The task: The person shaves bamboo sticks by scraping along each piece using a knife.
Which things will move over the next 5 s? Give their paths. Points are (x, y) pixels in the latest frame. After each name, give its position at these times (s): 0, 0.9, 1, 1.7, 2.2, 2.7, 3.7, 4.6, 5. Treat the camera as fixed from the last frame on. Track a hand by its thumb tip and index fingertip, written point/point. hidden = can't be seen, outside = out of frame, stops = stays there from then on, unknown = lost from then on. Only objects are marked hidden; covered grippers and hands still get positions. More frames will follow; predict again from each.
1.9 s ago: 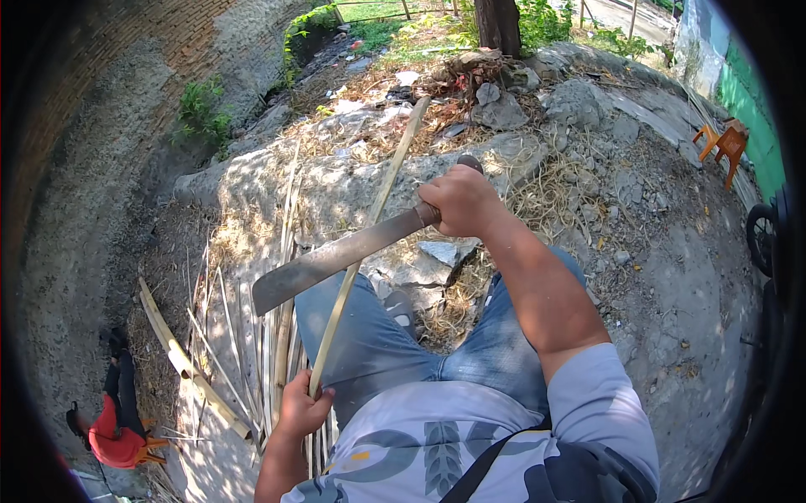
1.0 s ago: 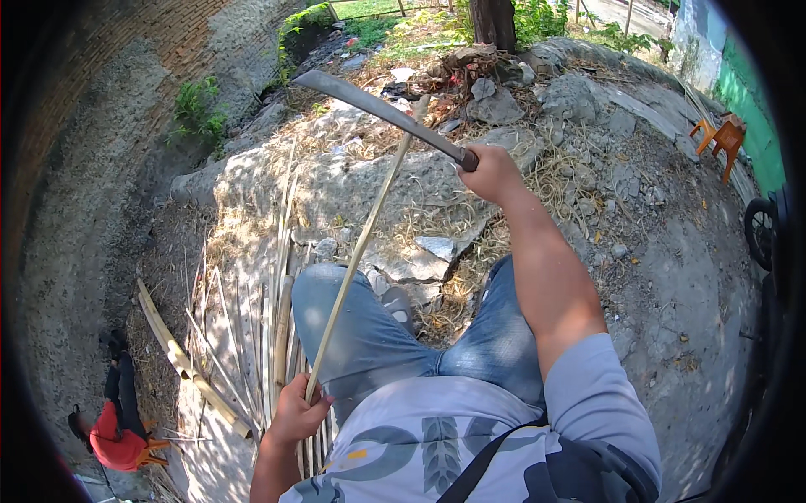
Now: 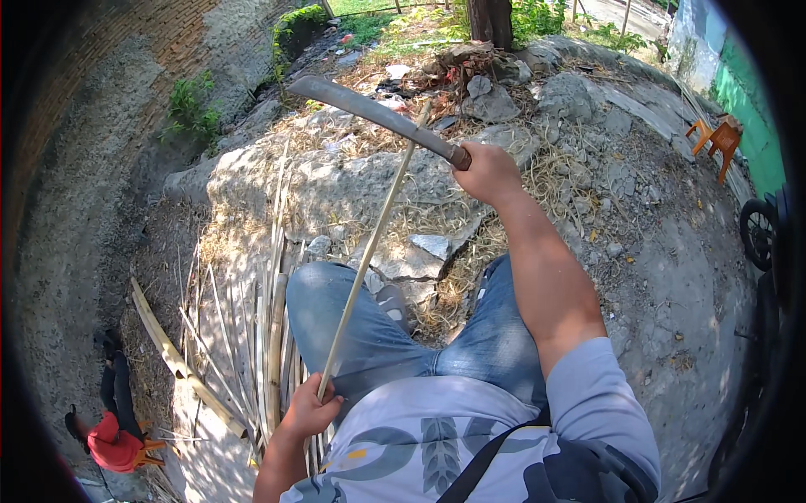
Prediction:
machete with a brown handle: (390, 119) (363, 129) (343, 177) (355, 166) (381, 140) (348, 231) (386, 134) (369, 151) (350, 237)
long thin bamboo strip: (371, 245) (389, 243) (382, 240) (365, 229) (369, 240) (366, 207) (379, 242) (357, 233) (358, 253)
left hand: (341, 399)/(329, 394) (336, 383)/(334, 384) (336, 382)/(334, 383) (346, 379)/(332, 376) (348, 383)/(333, 379) (355, 375)/(339, 369) (353, 386)/(339, 377) stops
right hand: (455, 166)/(465, 160) (438, 175)/(443, 163) (431, 186)/(435, 174) (441, 190)/(441, 180) (449, 185)/(447, 177) (431, 211)/(429, 199) (449, 183)/(457, 177) (435, 187)/(442, 180) (424, 218)/(421, 206)

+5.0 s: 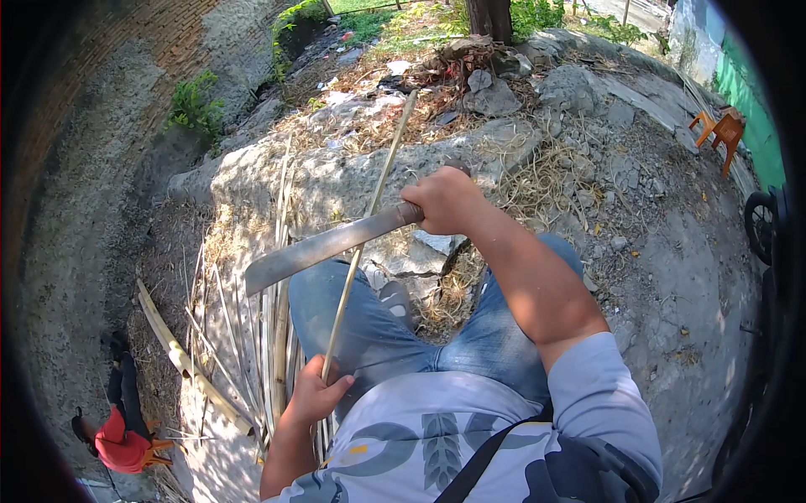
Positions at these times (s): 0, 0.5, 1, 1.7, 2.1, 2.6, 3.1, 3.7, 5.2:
machete with a brown handle: (350, 235) (372, 144) (350, 219) (355, 225) (361, 187) (360, 179) (354, 184) (363, 178) (397, 113)
long thin bamboo strip: (359, 250) (369, 238) (367, 237) (368, 241) (376, 237) (369, 240) (363, 238) (376, 250) (345, 243)
left hand: (352, 381)/(337, 373) (352, 386)/(339, 376) (355, 386)/(341, 375) (356, 386)/(341, 375) (358, 384)/(343, 373) (346, 387)/(330, 378) (340, 389)/(326, 379) (346, 392)/(330, 382) (324, 405)/(307, 396)
right hand: (424, 214)/(420, 202) (441, 178)/(444, 171) (427, 207)/(423, 196) (424, 208)/(422, 198) (436, 194)/(435, 182) (441, 193)/(439, 180) (432, 190)/(433, 180) (439, 190)/(438, 180) (464, 158)/(465, 151)

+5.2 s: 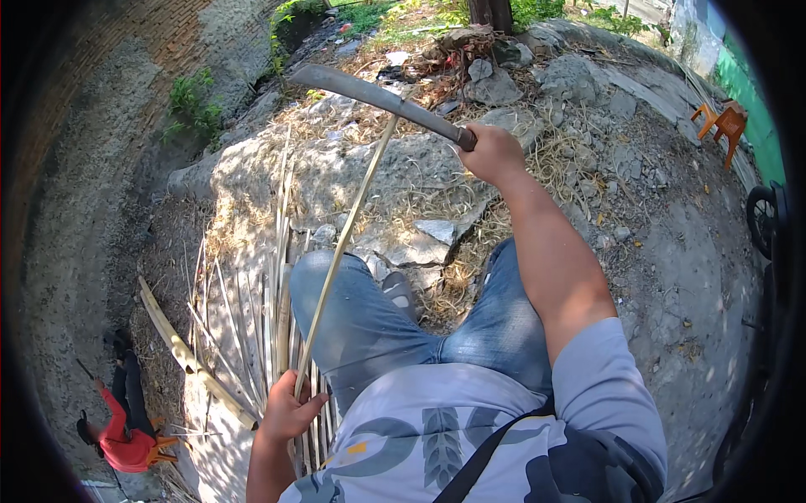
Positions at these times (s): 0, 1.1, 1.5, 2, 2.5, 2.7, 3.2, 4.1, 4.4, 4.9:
machete with a brown handle: (395, 104) (396, 79) (427, 51) (370, 135) (352, 183) (367, 161) (381, 102) (352, 187) (392, 104) (388, 96)
long thin bamboo strip: (345, 236) (350, 233) (361, 212) (319, 214) (315, 228) (322, 229) (321, 228) (317, 222) (338, 234) (342, 237)
left hand: (326, 400)/(309, 391) (338, 388)/(321, 389) (318, 372)/(314, 372) (296, 368)/(294, 376) (300, 383)/(301, 383) (300, 381)/(298, 386) (306, 380)/(306, 383) (314, 370)/(313, 374) (319, 382)/(303, 390) (331, 392)/(314, 396)
right hand: (464, 149)/(466, 142) (452, 142)/(463, 137) (456, 130)/(468, 129) (461, 140)/(464, 129) (437, 167)/(440, 158) (452, 153)/(455, 144) (458, 145)/(462, 136) (438, 176)/(441, 166) (462, 150)/(470, 144) (437, 170)/(449, 164)

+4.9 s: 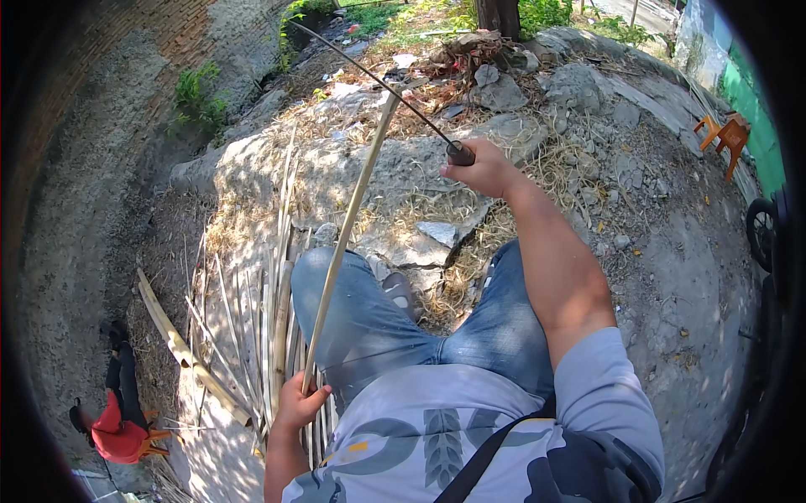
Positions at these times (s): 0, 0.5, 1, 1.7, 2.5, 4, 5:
machete with a brown handle: (397, 96) (369, 145) (357, 184) (363, 141) (410, 93) (434, 137) hidden
long thin bamboo strip: (345, 234) (339, 228) (348, 230) (354, 228) (347, 227) (343, 206) (355, 211)
left hand: (329, 388)/(311, 392) (333, 379)/(314, 385) (338, 376)/(321, 381) (339, 375)/(321, 379) (334, 368)/(318, 373) (334, 353)/(316, 360) (334, 354)/(320, 356)
right hand: (443, 170)/(455, 165) (446, 167)/(455, 158) (439, 184)/(439, 174) (443, 170)/(450, 162) (473, 146)/(479, 138) (521, 182)/(525, 169) (760, 169)/(757, 170)

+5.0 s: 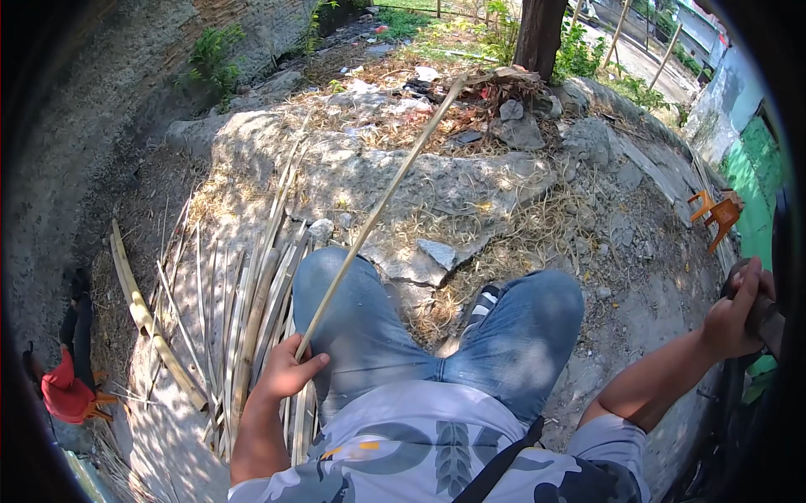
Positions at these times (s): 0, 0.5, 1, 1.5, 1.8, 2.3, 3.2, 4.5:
machete with a brown handle: hidden hidden (765, 346) (762, 347) (762, 344) (754, 364) (429, 155) (350, 290)
long thin bamboo strip: (375, 216) (374, 219) (375, 219) (376, 220) (377, 222) (374, 220) (393, 199) (438, 171)
left hand: (328, 358)/(311, 358) (328, 358)/(314, 354) (327, 359)/(310, 360) (327, 359)/(312, 356) (327, 360)/(314, 353) (327, 358)/(307, 358) (337, 349)/(316, 351) (380, 326)/(356, 320)
right hand: (752, 263)/(749, 263) (732, 268)/(735, 275) (727, 272)/(733, 279) (725, 276)/(731, 282) (729, 277)/(734, 283) (719, 288)/(720, 299) (511, 231)/(520, 224) (444, 298)/(447, 284)

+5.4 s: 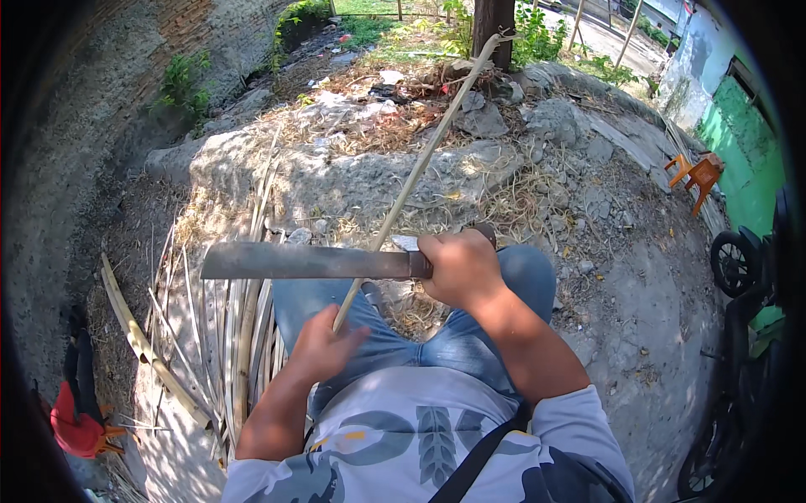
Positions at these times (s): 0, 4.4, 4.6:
machete with a brown handle: (338, 263) (302, 280) (307, 284)
long thin bamboo strip: (411, 182) (298, 216) (306, 219)
left hand: (362, 333)/(341, 334) (309, 364)/(287, 355) (314, 358)/(293, 348)
right hand: (434, 252)/(440, 242) (554, 274)/(518, 213) (337, 300)/(356, 310)

